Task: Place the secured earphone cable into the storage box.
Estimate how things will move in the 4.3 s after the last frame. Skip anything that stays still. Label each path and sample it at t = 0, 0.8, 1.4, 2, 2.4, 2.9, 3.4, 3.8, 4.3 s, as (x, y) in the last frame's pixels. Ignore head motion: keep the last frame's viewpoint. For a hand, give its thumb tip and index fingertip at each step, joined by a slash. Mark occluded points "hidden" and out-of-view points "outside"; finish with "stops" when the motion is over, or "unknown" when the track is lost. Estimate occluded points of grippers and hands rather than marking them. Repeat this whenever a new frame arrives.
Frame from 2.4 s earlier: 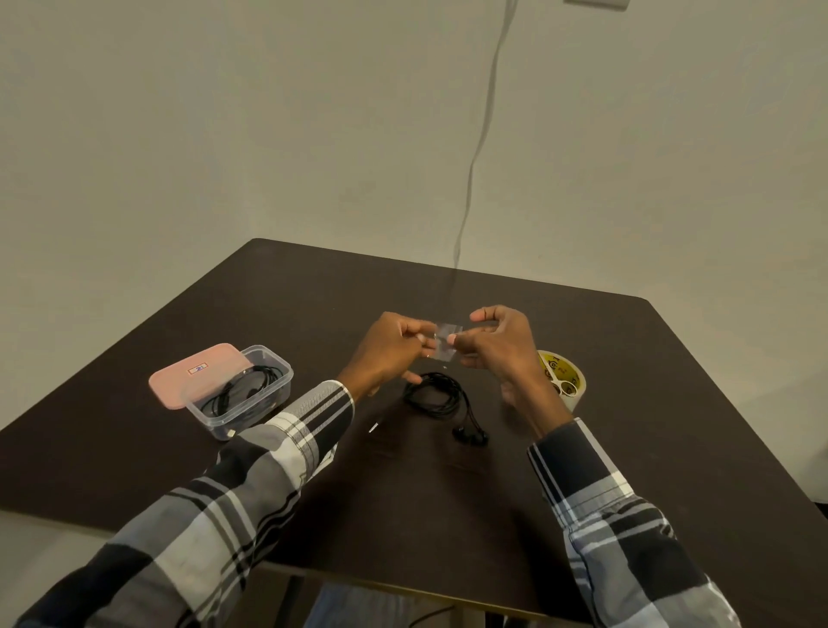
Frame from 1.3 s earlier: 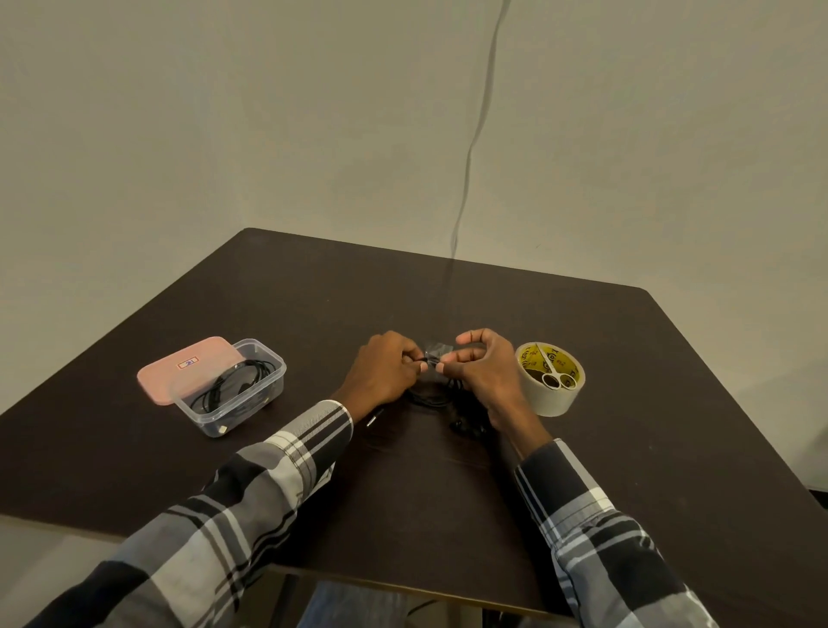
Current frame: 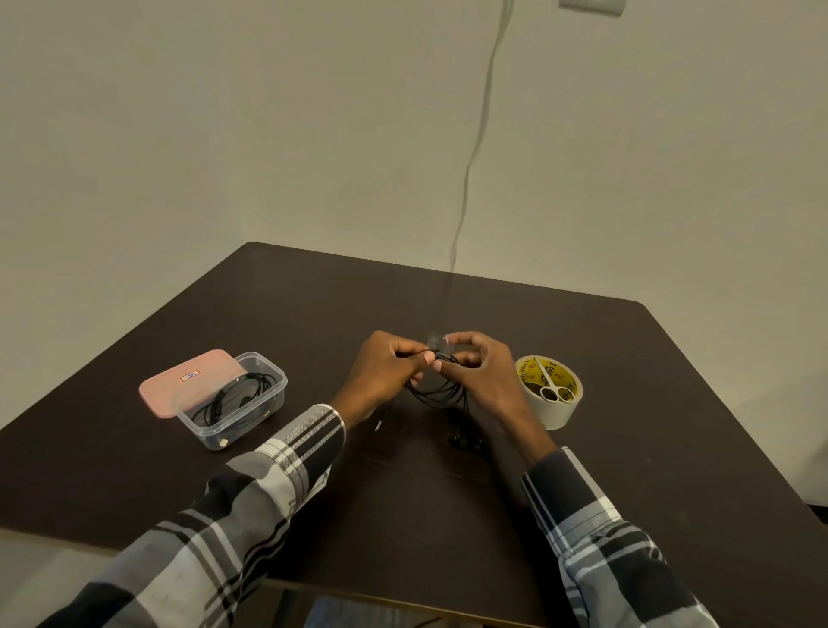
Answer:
piece of clear tape: (437, 347) (448, 344) (445, 347) (446, 350) (451, 349) stops
left hand: (429, 354)/(436, 355) (438, 356)/(444, 353) (447, 353)/(446, 358) (449, 359)/(443, 348) (438, 346)/(440, 335) (443, 354)/(447, 336) (441, 349)/(443, 345) (441, 351)/(443, 346) (442, 356)/(446, 349)
right hand: (433, 363)/(446, 341) (446, 350)/(447, 351) (452, 353)/(453, 353) (453, 348)/(455, 352) (444, 359)/(456, 338) (448, 353)/(444, 343) (448, 356)/(442, 352) (452, 357)/(446, 342) (446, 370)/(444, 343)

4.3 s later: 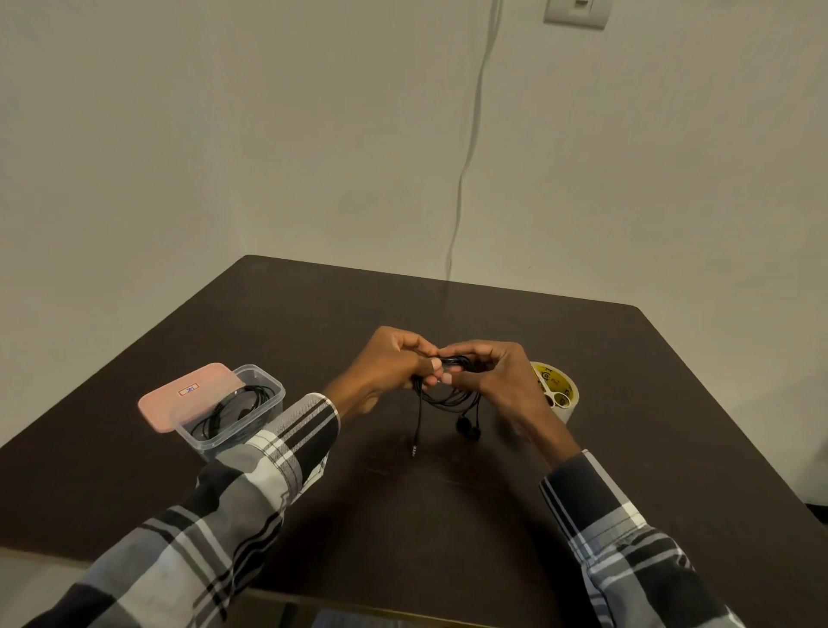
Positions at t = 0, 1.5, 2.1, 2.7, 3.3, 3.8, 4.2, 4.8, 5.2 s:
black coiled earphones: (449, 387) (347, 327) (223, 358) (247, 388) (260, 406) (268, 410) stops
piece of clear tape: (450, 361) (346, 297) (217, 332) (240, 369) (256, 395) hidden hidden hidden hidden
pink box lid: (189, 395) (189, 395) (189, 395) (189, 395) (189, 395) (189, 395) (171, 396) (219, 382) (227, 367)
clear plastic storage box: (232, 413) (232, 413) (232, 413) (232, 413) (263, 413) (282, 413) stops
left hand: (438, 365)/(442, 358) (318, 324)/(318, 304) (188, 362)/(184, 348) (208, 375)/(214, 372) (227, 397)/(225, 401) (193, 365)/(191, 367) (148, 397)/(141, 396) (200, 385)/(195, 395) (213, 374)/(196, 368)
right hand: (442, 379)/(439, 352) (361, 315)/(363, 305) (236, 346)/(237, 341) (265, 366)/(274, 384) (275, 389)/(280, 388) (271, 339)/(289, 347) (246, 374)/(253, 379) (271, 365)/(283, 366) (269, 364)/(277, 364)

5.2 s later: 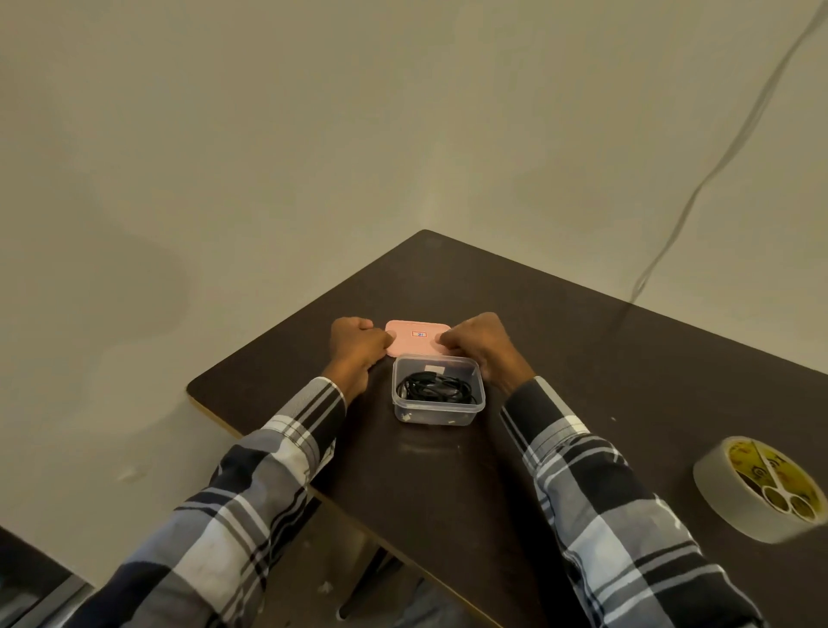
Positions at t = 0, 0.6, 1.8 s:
pink box lid: (418, 338) (426, 330) (449, 419)
left hand: (392, 337)/(378, 327) (392, 331)/(392, 322) (402, 357)/(398, 379)
right hand: (440, 342)/(445, 344) (451, 339)/(455, 343) (478, 376)/(481, 383)

